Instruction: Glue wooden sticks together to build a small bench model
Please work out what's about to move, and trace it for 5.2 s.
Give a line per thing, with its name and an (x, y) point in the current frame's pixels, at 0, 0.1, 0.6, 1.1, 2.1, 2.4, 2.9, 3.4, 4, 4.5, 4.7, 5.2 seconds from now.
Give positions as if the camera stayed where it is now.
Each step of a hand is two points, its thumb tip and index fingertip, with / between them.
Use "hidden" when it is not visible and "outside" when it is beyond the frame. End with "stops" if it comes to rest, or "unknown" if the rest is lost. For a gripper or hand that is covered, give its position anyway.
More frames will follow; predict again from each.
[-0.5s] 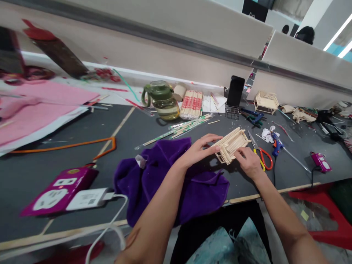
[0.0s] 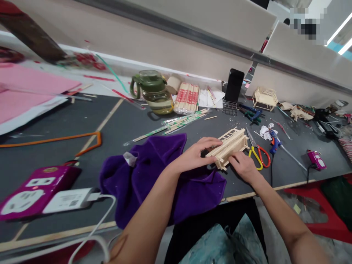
wooden stick bench model: (229, 148) (230, 149) (231, 149) (230, 149) (227, 140) stops
blue hot glue gun: (275, 140) (275, 140) (275, 140) (275, 140) (275, 140) (275, 140) (276, 142) (277, 139) (277, 136) (273, 137) (276, 136) (260, 137)
left hand: (218, 159)/(224, 145) (219, 160)/(225, 146) (223, 158)/(228, 148) (219, 161)/(214, 152) (215, 144)/(208, 133) (215, 142)/(208, 132) (216, 141)/(210, 132) stops
right hand: (232, 160)/(229, 160) (232, 161)/(229, 161) (252, 153)/(245, 151) (246, 134)/(244, 130) (242, 128)/(241, 128) (251, 131)/(251, 127) (273, 149)/(275, 153) (275, 142)/(278, 144) (276, 140)/(276, 138) (270, 142)/(272, 138) (272, 140)/(274, 137) (254, 145)/(254, 143)

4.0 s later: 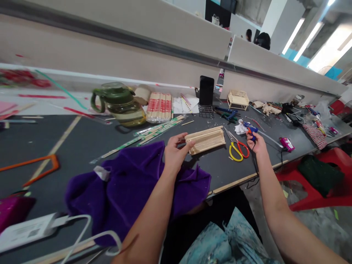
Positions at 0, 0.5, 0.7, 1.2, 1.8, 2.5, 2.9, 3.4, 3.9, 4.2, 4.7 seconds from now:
blue hot glue gun: (252, 131) (249, 132) (250, 130) (233, 132) (208, 135) (202, 135) (202, 134) (203, 134) (206, 133) (212, 131) (215, 130)
right hand: (251, 134)/(251, 132) (246, 136)/(248, 133) (247, 134)/(249, 131) (229, 139)/(230, 138) (208, 142)/(208, 139) (204, 142)/(204, 141) (203, 141)/(204, 141) (204, 141)/(205, 141) (207, 139)/(209, 141) (212, 137)/(216, 141) (215, 136)/(218, 139)

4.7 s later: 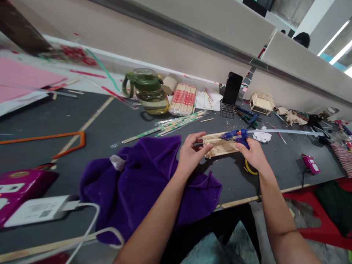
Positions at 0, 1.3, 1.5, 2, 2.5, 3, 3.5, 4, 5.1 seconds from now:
blue hot glue gun: (238, 136) (253, 135) (255, 134) (250, 135) (253, 134) (248, 135) (250, 135) (250, 136) (258, 134)
right hand: (236, 143)/(238, 146) (250, 141)/(254, 146) (252, 141)/(256, 146) (248, 141)/(252, 147) (250, 141)/(253, 147) (247, 143)/(251, 148) (247, 143)/(249, 148) (248, 143)/(249, 146) (255, 142)/(258, 147)

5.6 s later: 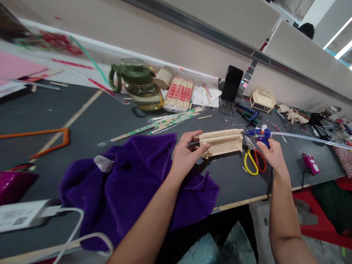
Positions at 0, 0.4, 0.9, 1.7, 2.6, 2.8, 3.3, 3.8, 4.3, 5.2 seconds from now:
blue hot glue gun: (261, 134) (260, 134) (257, 134) (245, 135) (234, 136) (232, 137) (226, 137) stops
right hand: (257, 141)/(260, 147) (257, 142)/(260, 146) (254, 142)/(255, 146) (243, 142)/(243, 144) (233, 144)/(234, 149) (230, 145)/(232, 150) (225, 146)/(226, 149) (225, 145)/(225, 146) (223, 145)/(223, 143) (224, 146)/(224, 141)

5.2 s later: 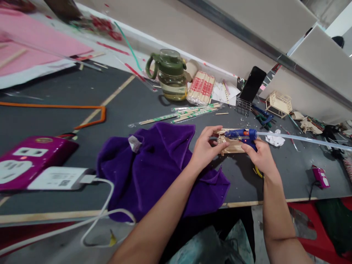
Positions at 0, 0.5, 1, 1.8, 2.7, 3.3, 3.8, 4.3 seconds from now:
blue hot glue gun: (244, 136) (245, 136) (246, 136) (253, 136) (257, 136) (260, 137) stops
right hand: (242, 144)/(240, 139) (243, 144)/(242, 142) (244, 145)/(242, 140) (250, 145)/(250, 149) (254, 145)/(252, 147) (257, 145)/(259, 150) stops

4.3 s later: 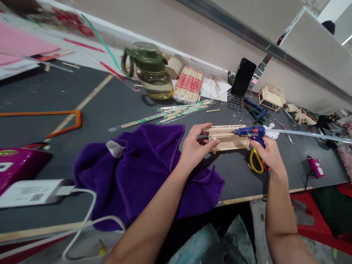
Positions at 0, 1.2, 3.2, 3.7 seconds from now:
blue hot glue gun: (254, 132) (260, 132) (272, 134) (276, 135)
right hand: (250, 141)/(252, 147) (257, 142)/(258, 147) (268, 141)/(269, 147) (270, 142)/(267, 142)

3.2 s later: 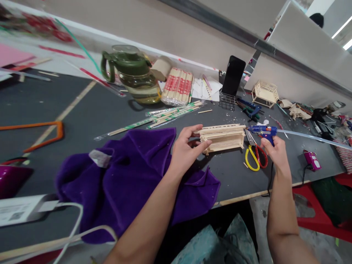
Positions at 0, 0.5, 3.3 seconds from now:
left hand: (211, 141)/(204, 128) (211, 140)/(204, 128) (204, 147)/(205, 128)

